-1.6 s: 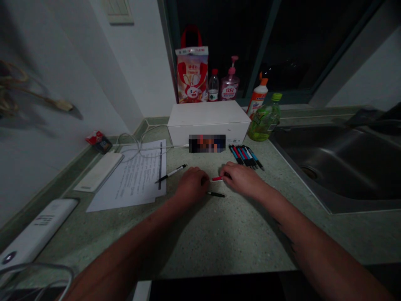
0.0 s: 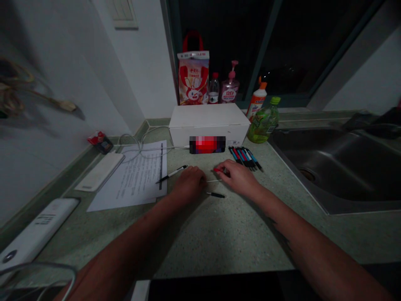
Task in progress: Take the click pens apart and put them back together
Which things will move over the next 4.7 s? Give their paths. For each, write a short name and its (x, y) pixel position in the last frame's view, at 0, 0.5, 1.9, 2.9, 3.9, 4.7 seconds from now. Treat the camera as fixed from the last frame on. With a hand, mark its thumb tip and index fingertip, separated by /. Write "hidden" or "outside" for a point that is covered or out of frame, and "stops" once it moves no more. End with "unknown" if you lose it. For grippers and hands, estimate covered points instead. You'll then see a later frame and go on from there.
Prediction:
red click pen barrel: (219, 170) (222, 170) (215, 178) (223, 168) (210, 177) (212, 177)
black pen grip section: (217, 195) (217, 195) (217, 195) (197, 168) (200, 179) (199, 177)
thin pen refill: (214, 181) (206, 172) (207, 177) (211, 168) hidden hidden
left hand: (202, 182)/(204, 182) (189, 173)/(194, 176) (199, 176)/(201, 179) (194, 170)/(198, 171) (204, 180)/(207, 181) (201, 179)/(203, 178)
right hand: (217, 172)/(217, 172) (221, 171)/(221, 172) (214, 178)/(213, 179) (222, 169)/(221, 170) (209, 180)/(207, 180) (213, 162)/(212, 152)

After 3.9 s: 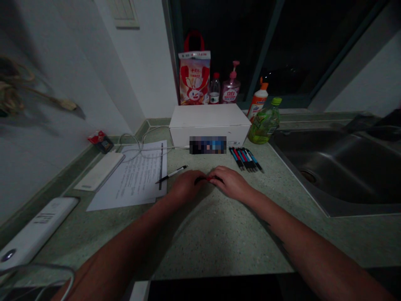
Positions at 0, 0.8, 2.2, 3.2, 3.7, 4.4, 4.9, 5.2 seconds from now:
red click pen barrel: (211, 177) (212, 178) (209, 173) (211, 171) (211, 170) (211, 163) (216, 169) (216, 169)
black pen grip section: (200, 179) (199, 178) (198, 172) (200, 169) (201, 169) (199, 164) (211, 180) (212, 180)
left hand: (204, 180)/(208, 181) (201, 179)/(203, 179) (199, 174)/(199, 167) (196, 170)/(196, 168) (195, 168)/(196, 168) (193, 167)/(194, 166) (212, 186)/(211, 187) (212, 187)/(212, 188)
right hand: (210, 180)/(208, 180) (214, 162)/(213, 152) (206, 175)/(206, 176) (208, 173)/(207, 174) (207, 172)/(207, 174) (215, 162)/(215, 162) (215, 157)/(214, 151) (215, 158)/(214, 149)

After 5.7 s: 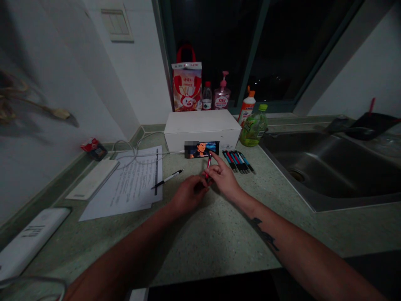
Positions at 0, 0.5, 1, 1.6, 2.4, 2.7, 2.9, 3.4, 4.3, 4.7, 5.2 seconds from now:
red click pen barrel: (209, 165) (211, 161) (246, 156) (247, 160) stops
black pen grip section: (206, 178) (210, 175) (231, 173) (255, 170) stops
white click pen barrel: (173, 175) (173, 175) (181, 173) (190, 172) (207, 176) (207, 174) (207, 175) (206, 176) (205, 178) (208, 173) (217, 163)
black pen grip section: (158, 185) (158, 185) hidden hidden (197, 178) (199, 175) (198, 176) (196, 179) (195, 180) (190, 178) (197, 187)
thin pen refill: hidden hidden hidden hidden hidden hidden hidden hidden hidden (200, 175) (211, 185)
left hand: (206, 189)/(206, 190) (205, 188)/(208, 185) (182, 174)/(183, 169) (182, 177)/(187, 174) (189, 173)/(190, 183) (193, 177)/(193, 183) (194, 177)/(195, 178) (196, 180)/(198, 180) (197, 181)/(199, 181) (193, 177)/(195, 180) (198, 188)/(201, 187)
right hand: (204, 170)/(208, 151) (207, 166)/(209, 151) (250, 159)/(247, 155) (220, 162)/(215, 158) (207, 177)/(204, 177) (208, 176)/(204, 175) (208, 176)/(204, 175) (208, 177)/(203, 177) (204, 179)/(201, 178) (210, 173)/(208, 174) (216, 163)/(213, 162)

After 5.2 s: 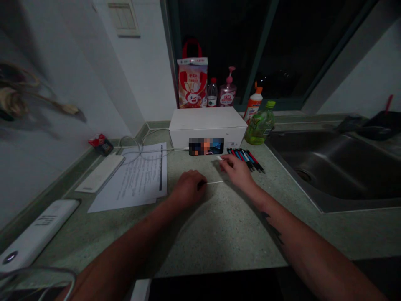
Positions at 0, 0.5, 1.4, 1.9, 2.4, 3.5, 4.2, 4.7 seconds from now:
white click pen barrel: (222, 160) (206, 172) stops
black pen grip section: (201, 184) (203, 186) (203, 186) (201, 179) (194, 175) (198, 177) (206, 171) (206, 173)
thin pen refill: (215, 182) (213, 185) (213, 185) (210, 178) (207, 171) hidden (208, 181) (208, 181)
left hand: (202, 185)/(205, 184) (203, 176)/(205, 175) (199, 179)/(203, 179) (200, 180)/(201, 181) (195, 175)/(198, 174) (204, 179)/(203, 171) (197, 174)/(202, 174) (199, 175)/(203, 175)
right hand: (220, 160)/(218, 159) (209, 172)/(203, 171) (210, 175)/(208, 174) (208, 179)/(207, 179) (216, 169)/(215, 171) (208, 180)/(202, 175) (211, 172)/(210, 173) (208, 173)/(208, 175)

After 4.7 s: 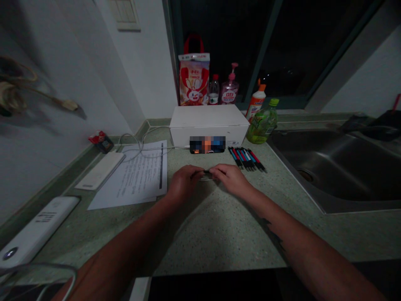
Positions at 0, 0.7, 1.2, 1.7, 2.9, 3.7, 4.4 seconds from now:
black pen grip section: (207, 172) (209, 170) (209, 170) (209, 185) (209, 173) (208, 169) (206, 170)
left hand: (200, 173)/(204, 174) (200, 174)/(204, 174) (201, 173)/(204, 174) (189, 177)/(193, 178) (203, 173)/(205, 173) stops
right hand: (209, 172)/(209, 174) (208, 173)/(207, 170) (209, 172)/(207, 173) (209, 187)/(205, 183) (210, 173)/(210, 174) stops

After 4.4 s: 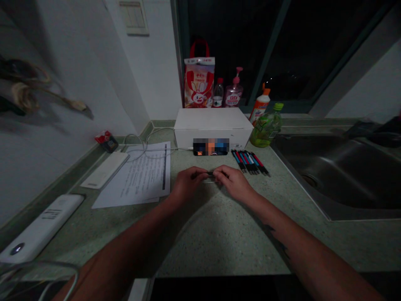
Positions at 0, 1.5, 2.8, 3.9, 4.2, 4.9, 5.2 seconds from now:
white click pen barrel: hidden (208, 176) (209, 176) (206, 174) (208, 174) (220, 164) (225, 163)
black pen grip section: (211, 173) (219, 201) stops
thin pen refill: (211, 182) (211, 182) (211, 182) (211, 182) (211, 182) (219, 186) (212, 170)
left hand: (206, 175)/(207, 175) (198, 180)/(200, 185) (200, 180)/(201, 183) (195, 174)/(196, 175) (197, 173)/(198, 174) (204, 184)/(206, 187) (197, 172)/(201, 175)
right hand: (213, 174)/(212, 177) (219, 180)/(218, 183) (217, 180)/(216, 181) (216, 176)/(214, 175) (216, 176)/(214, 176) (221, 168)/(219, 167) (228, 166)/(225, 164)

